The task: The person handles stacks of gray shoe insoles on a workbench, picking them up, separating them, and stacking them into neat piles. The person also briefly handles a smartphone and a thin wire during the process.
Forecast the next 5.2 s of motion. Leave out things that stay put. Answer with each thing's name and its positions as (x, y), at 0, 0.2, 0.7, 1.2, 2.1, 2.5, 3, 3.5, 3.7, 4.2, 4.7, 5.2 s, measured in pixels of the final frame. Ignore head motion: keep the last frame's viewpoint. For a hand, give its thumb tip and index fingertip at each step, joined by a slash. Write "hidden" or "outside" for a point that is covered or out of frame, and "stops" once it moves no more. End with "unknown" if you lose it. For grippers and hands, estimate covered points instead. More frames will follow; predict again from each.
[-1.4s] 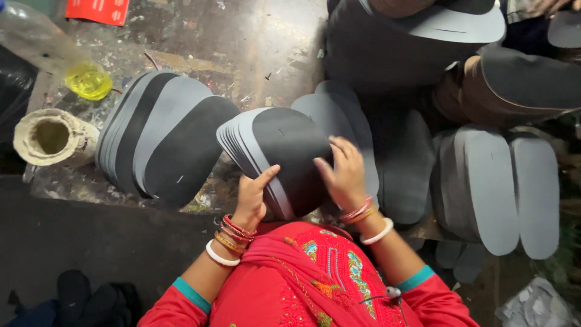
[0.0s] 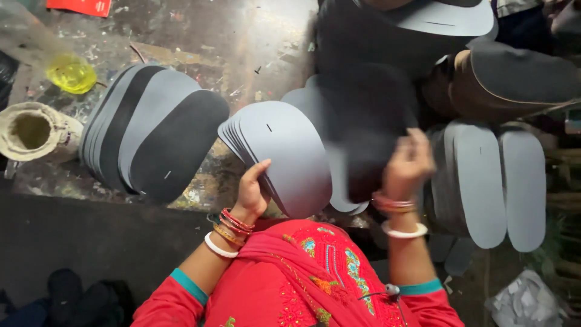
stack of gray and black insoles: (277, 156) (285, 159) (266, 162) (275, 156) (273, 155) (286, 156) (268, 156) (269, 158) (255, 153) (278, 155) (266, 157) (285, 156)
black insole: (368, 127) (398, 161) (398, 161) hidden hidden hidden hidden hidden hidden hidden hidden hidden
gray insole: (290, 154) (301, 159) (335, 155) (339, 154) hidden hidden hidden hidden hidden hidden hidden hidden
black insole: hidden hidden (285, 155) (393, 161) hidden hidden hidden hidden hidden hidden hidden hidden
black insole: hidden hidden hidden hidden (347, 136) (393, 166) (393, 166) (393, 166) (393, 166) hidden hidden hidden
black insole: hidden hidden hidden hidden hidden hidden hidden (290, 158) (311, 148) (398, 166) stops
gray insole: hidden hidden hidden hidden hidden hidden hidden hidden (260, 150) (294, 154) (350, 152) hidden
black insole: hidden hidden hidden hidden hidden hidden hidden hidden hidden hidden (286, 156) (340, 145)
left hand: (270, 162)/(278, 157) (278, 167)/(284, 161) (263, 166)/(265, 160) (265, 163)/(271, 157) (261, 160)/(271, 154) (284, 164)/(289, 159) (269, 165)/(270, 158) (269, 166)/(266, 156) (262, 162)/(264, 154) (277, 163)/(283, 158) (268, 164)/(268, 156) (293, 170)/(303, 164)
right hand: (399, 140)/(404, 130) (396, 149)/(417, 136) (355, 137)/(358, 124) (414, 148)/(430, 146) (383, 140)/(383, 140) (337, 154)/(349, 134) (319, 151)/(329, 130) (334, 148)/(342, 130) (351, 156)/(354, 142) (322, 155)/(331, 135) (320, 151)/(329, 132) (365, 152)/(365, 139)

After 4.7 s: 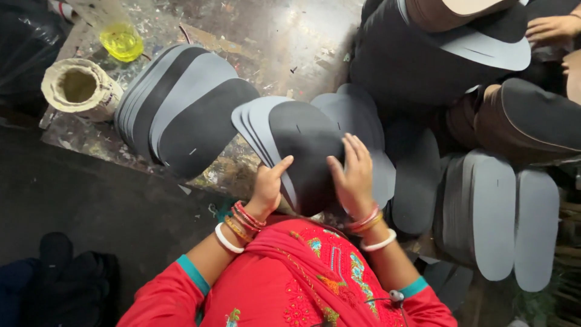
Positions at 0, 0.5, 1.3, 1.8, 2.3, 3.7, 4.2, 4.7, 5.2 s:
stack of gray and black insoles: (286, 153) (306, 154) (286, 144) (269, 138) (293, 144) (273, 126) (325, 152) (328, 155) (304, 162)
black insole: (307, 154) (358, 152) (324, 153) (323, 149) (420, 183) hidden hidden hidden hidden
gray insole: hidden hidden hidden hidden (345, 135) (370, 151) (370, 151) hidden hidden
black insole: hidden hidden hidden hidden hidden (333, 145) (438, 176) stops
gray insole: hidden hidden hidden hidden hidden (271, 121) (325, 152) (333, 155) (353, 152)
left hand: (287, 159)/(287, 152) (313, 168)/(322, 165) (300, 158)/(308, 153) (288, 153)/(294, 151) (296, 152)/(297, 142) (294, 150)/(297, 145) (312, 163)/(322, 155) (299, 151)/(303, 135) (290, 151)/(285, 130)
right hand: (341, 154)/(353, 136) (382, 162)/(383, 149) (348, 161)/(365, 139) (353, 155)/(357, 135) (326, 168)/(332, 157) (361, 161)/(358, 153) (398, 162)/(423, 146) (368, 152)/(368, 138) (377, 139)/(388, 131)

